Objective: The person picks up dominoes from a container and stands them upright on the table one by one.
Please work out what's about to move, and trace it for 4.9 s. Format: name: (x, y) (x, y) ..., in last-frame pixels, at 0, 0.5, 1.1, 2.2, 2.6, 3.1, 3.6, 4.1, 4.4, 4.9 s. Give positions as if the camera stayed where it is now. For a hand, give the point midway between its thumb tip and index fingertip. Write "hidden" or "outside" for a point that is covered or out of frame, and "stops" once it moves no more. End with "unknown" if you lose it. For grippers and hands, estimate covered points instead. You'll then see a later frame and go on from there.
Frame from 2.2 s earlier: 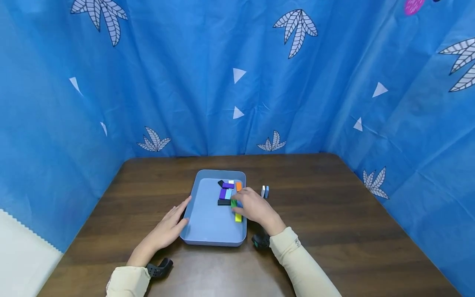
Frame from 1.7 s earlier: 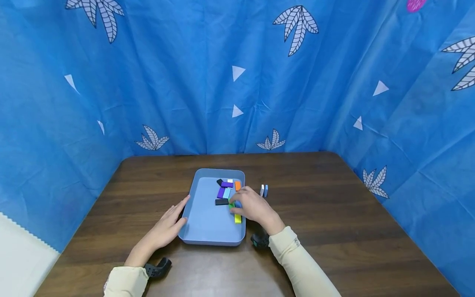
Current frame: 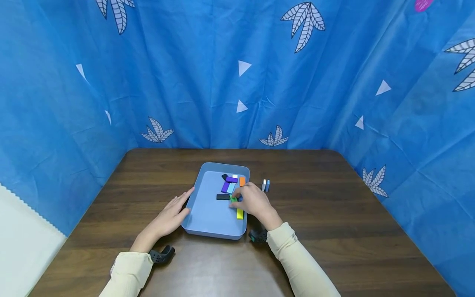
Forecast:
right hand: (230, 205) (233, 203) (234, 201) (232, 200) (232, 201) (233, 203) (235, 202) (235, 200) (231, 199) (236, 195)

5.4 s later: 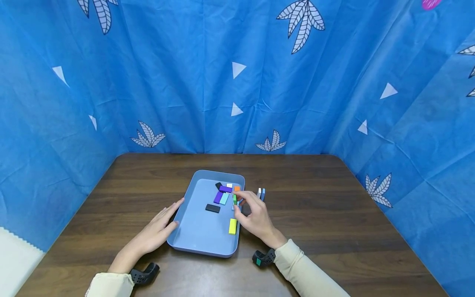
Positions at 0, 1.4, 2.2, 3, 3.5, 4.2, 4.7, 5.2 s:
green domino: (235, 199) (259, 191) (272, 186) (267, 191) stops
right hand: (234, 201) (260, 191) (272, 187) (268, 192) (267, 195) (266, 196) (264, 193) (266, 188)

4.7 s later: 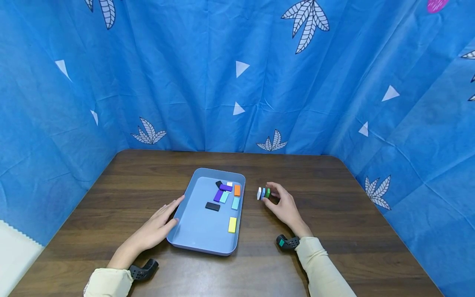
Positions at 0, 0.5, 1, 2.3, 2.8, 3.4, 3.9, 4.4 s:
right hand: (265, 193) (267, 188) (260, 189) (232, 201) (223, 207) (221, 219) (226, 225) (227, 229)

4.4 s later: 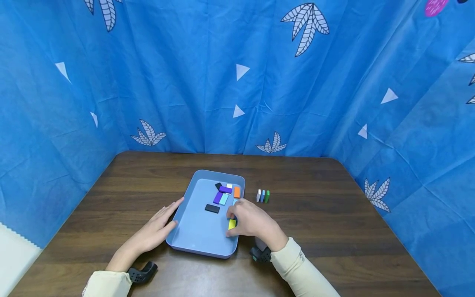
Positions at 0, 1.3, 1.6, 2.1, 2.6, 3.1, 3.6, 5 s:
yellow domino: (232, 225) (224, 225) (224, 226) (223, 224) (224, 214) (230, 204) (239, 200) (265, 192)
right hand: (226, 231) (220, 227) (219, 229) (217, 227) (221, 216) (229, 206) (238, 201) (264, 193)

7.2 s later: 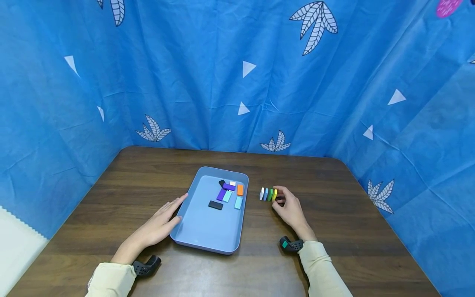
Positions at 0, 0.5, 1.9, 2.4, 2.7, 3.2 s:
right hand: (274, 196) (274, 190) (250, 189) (225, 194) (216, 198) (215, 203)

